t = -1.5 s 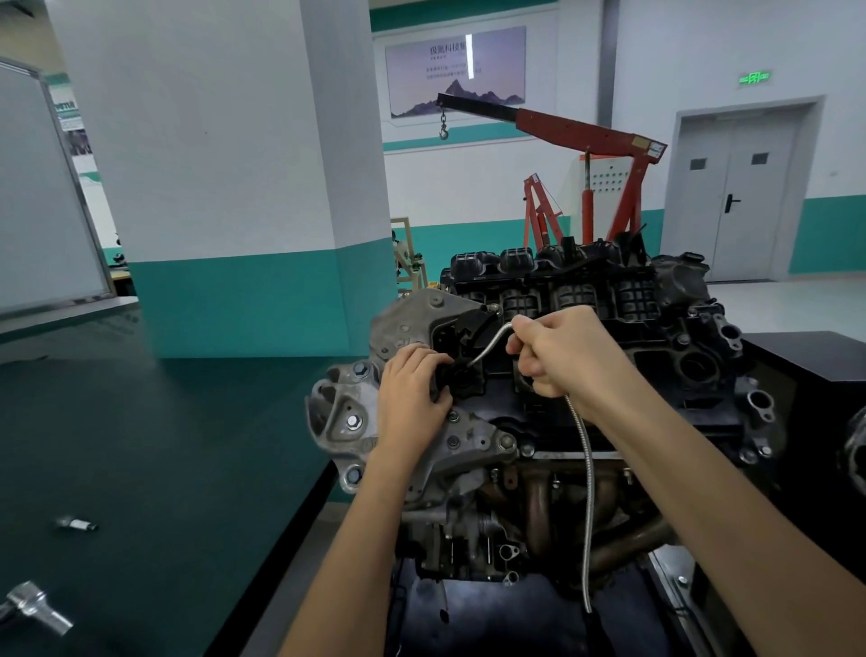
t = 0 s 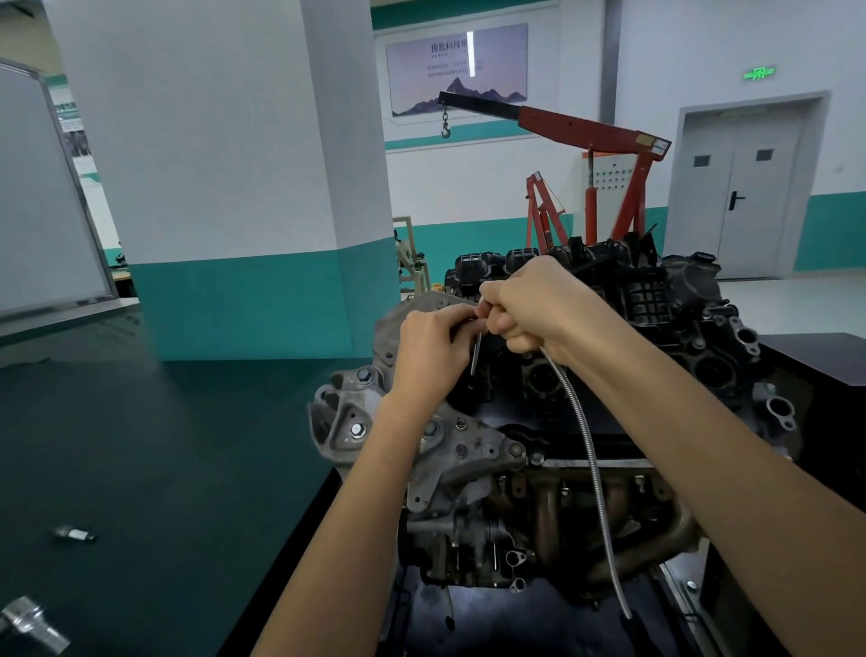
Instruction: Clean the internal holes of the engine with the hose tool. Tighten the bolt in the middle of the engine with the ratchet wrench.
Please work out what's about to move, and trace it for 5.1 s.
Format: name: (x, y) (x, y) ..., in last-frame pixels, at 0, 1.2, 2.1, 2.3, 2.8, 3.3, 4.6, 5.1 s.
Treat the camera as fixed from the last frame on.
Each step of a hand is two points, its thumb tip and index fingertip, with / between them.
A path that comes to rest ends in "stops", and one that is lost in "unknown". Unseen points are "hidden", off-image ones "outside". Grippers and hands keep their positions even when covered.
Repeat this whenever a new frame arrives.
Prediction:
flexible metal hose tool with black handle: (582, 423) (671, 381) (332, 454) hidden hidden hidden (241, 456) (241, 456)
ratchet wrench with extension and socket: (22, 615) (22, 615) (22, 615) (22, 615) (22, 615) (22, 615) hidden (67, 616)
spark plug: hidden (437, 324) (318, 521) hidden hidden hidden (193, 482) (193, 482)
left hand: (472, 316)/(477, 327) (445, 327)/(448, 351) (345, 530)/(338, 585) unknown
right hand: (489, 298)/(480, 312) (601, 220)/(596, 267) (351, 328)/(326, 369) unknown

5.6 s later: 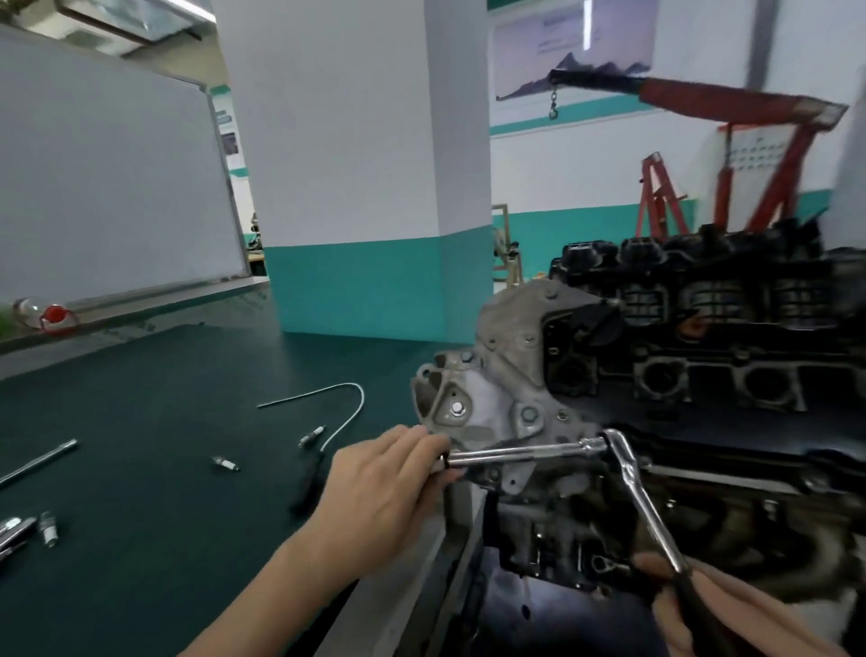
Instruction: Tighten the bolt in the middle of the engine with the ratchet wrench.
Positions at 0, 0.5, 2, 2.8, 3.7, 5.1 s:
ratchet wrench with extension and socket: hidden hidden hidden (857, 362) (703, 369) (694, 371)

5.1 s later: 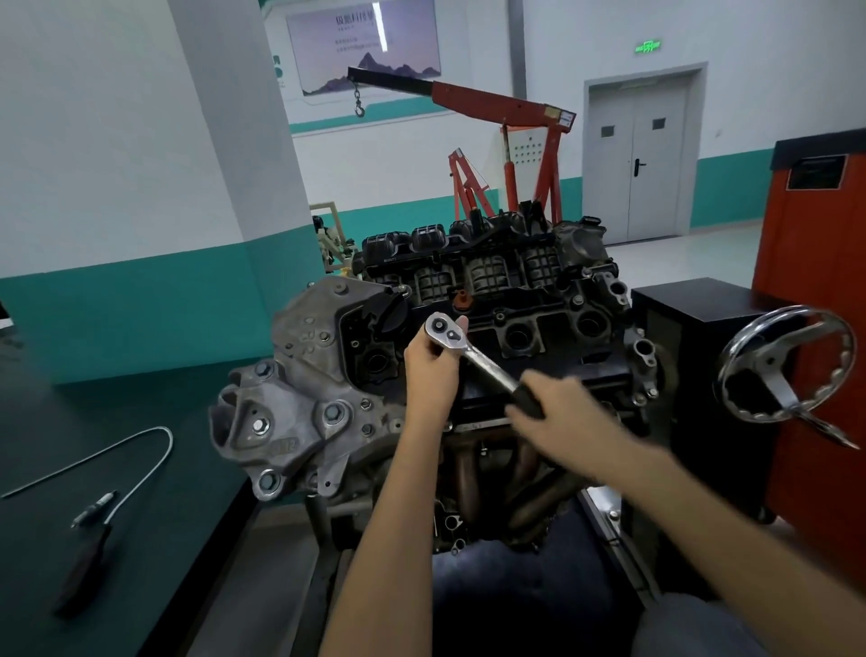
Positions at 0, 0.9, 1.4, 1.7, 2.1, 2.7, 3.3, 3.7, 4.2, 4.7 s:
ratchet wrench with extension and socket: (453, 339) (434, 344) (455, 335) (449, 342) (457, 335) (458, 328) (461, 331) (446, 344) (461, 327) (451, 340)
right hand: (503, 409)/(523, 412) (430, 441)/(443, 438) (522, 394)/(532, 385) (468, 438)/(478, 430) (532, 385)/(537, 373) (547, 351)/(536, 332) (551, 366)/(538, 346) (444, 451)/(452, 435) (547, 348)/(535, 327) (514, 420)/(506, 397)

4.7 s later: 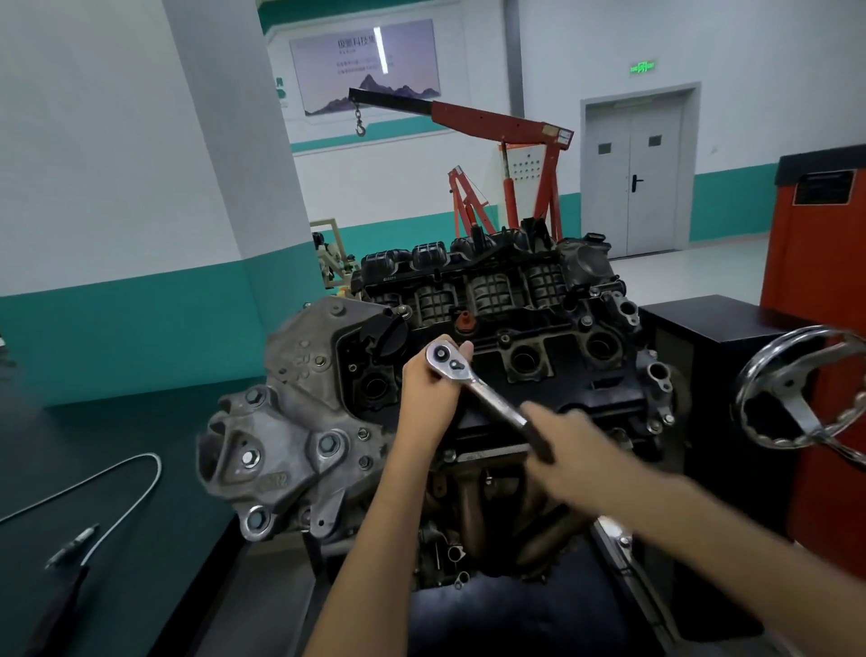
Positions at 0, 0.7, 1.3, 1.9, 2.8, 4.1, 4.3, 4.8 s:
ratchet wrench with extension and socket: (453, 366) (454, 367) (440, 377) (455, 372) (445, 377) (456, 371) (440, 378) (464, 372)
left hand: (470, 345)/(448, 374) (474, 347)/(451, 372) (469, 349)/(445, 374) (471, 350)/(452, 376) (471, 351)/(449, 370) (472, 351)/(458, 379) (468, 350)/(448, 376) (472, 355)/(464, 382)
right hand: (523, 453)/(513, 427) (492, 480)/(488, 449) (446, 498)/(450, 465) (504, 469)/(508, 446) (449, 503)/(452, 483) (526, 459)/(529, 441) (457, 499)/(460, 474) (549, 435)/(542, 414)

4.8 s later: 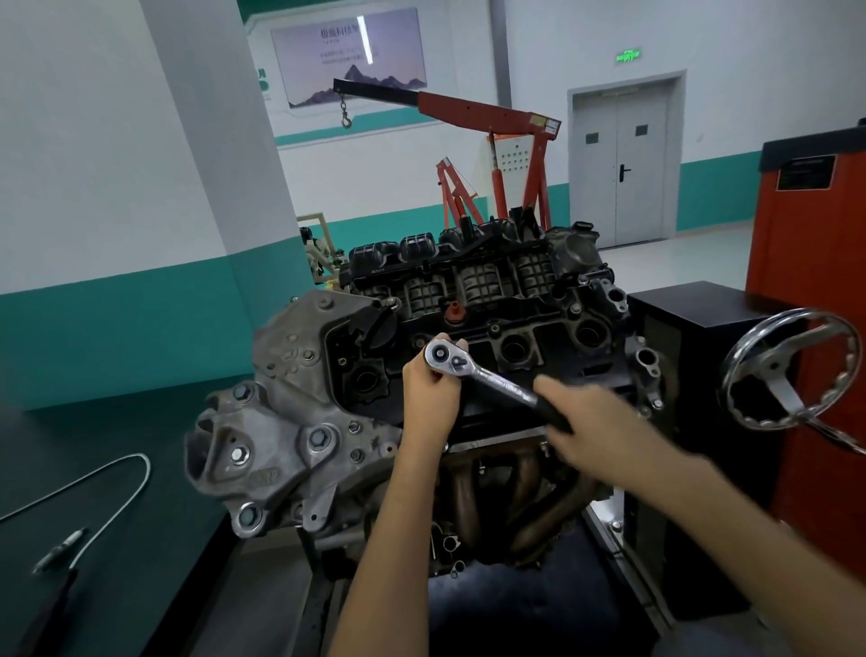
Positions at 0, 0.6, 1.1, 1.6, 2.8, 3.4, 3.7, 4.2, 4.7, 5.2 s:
ratchet wrench with extension and socket: (455, 362) (463, 349) (430, 369) (445, 366) (455, 350) (453, 357) (448, 360) (456, 352) (434, 366) (448, 362)
left hand: (462, 345)/(455, 372) (466, 345)/(483, 351) (453, 336)/(431, 367) (457, 339)/(439, 363) (468, 333)/(448, 363) (467, 337)/(446, 365) (455, 333)/(442, 360) (466, 333)/(441, 359) (456, 329)/(434, 360) (456, 332)/(443, 358)
right hand: (540, 423)/(532, 402) (559, 366)/(545, 349) (471, 480)/(468, 437) (500, 472)/(504, 453) (516, 364)/(533, 365) (525, 401)/(533, 404) (506, 420)/(521, 424) (532, 383)/(535, 378) (453, 459)/(461, 456) (501, 434)/(519, 432)

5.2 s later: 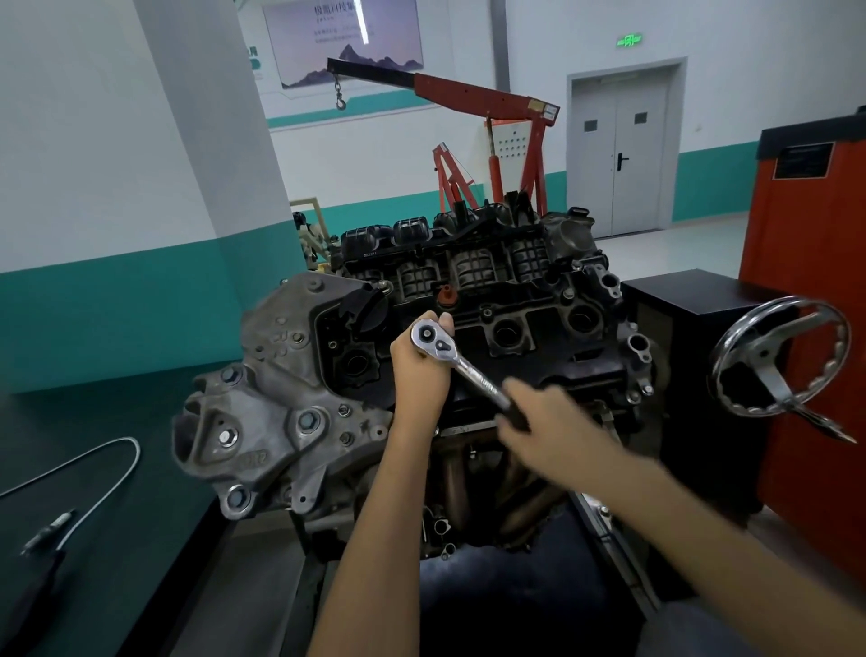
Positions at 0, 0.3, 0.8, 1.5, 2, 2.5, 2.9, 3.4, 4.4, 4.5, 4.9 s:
ratchet wrench with extension and socket: (438, 345) (434, 350) (436, 349) (442, 346) (446, 335) (434, 350) (443, 349) (453, 329) (442, 349) (432, 352) (449, 334)
left hand: (448, 316)/(433, 341) (454, 321)/(431, 345) (451, 321)/(435, 348) (457, 323)/(438, 352) (450, 329)/(453, 349) (454, 323)/(432, 354) (448, 322)/(440, 347) (453, 328)/(464, 346) (453, 317)/(438, 343) (451, 317)/(433, 343) (455, 325)/(444, 348)
right hand: (491, 418)/(509, 416) (466, 447)/(465, 444) (479, 434)/(492, 427) (488, 430)/(502, 427) (531, 355)/(521, 341) (486, 435)/(477, 415) (495, 431)/(506, 424) (542, 343)/(526, 332) (484, 448)/(493, 447) (443, 467)/(438, 460) (539, 355)/(518, 345)

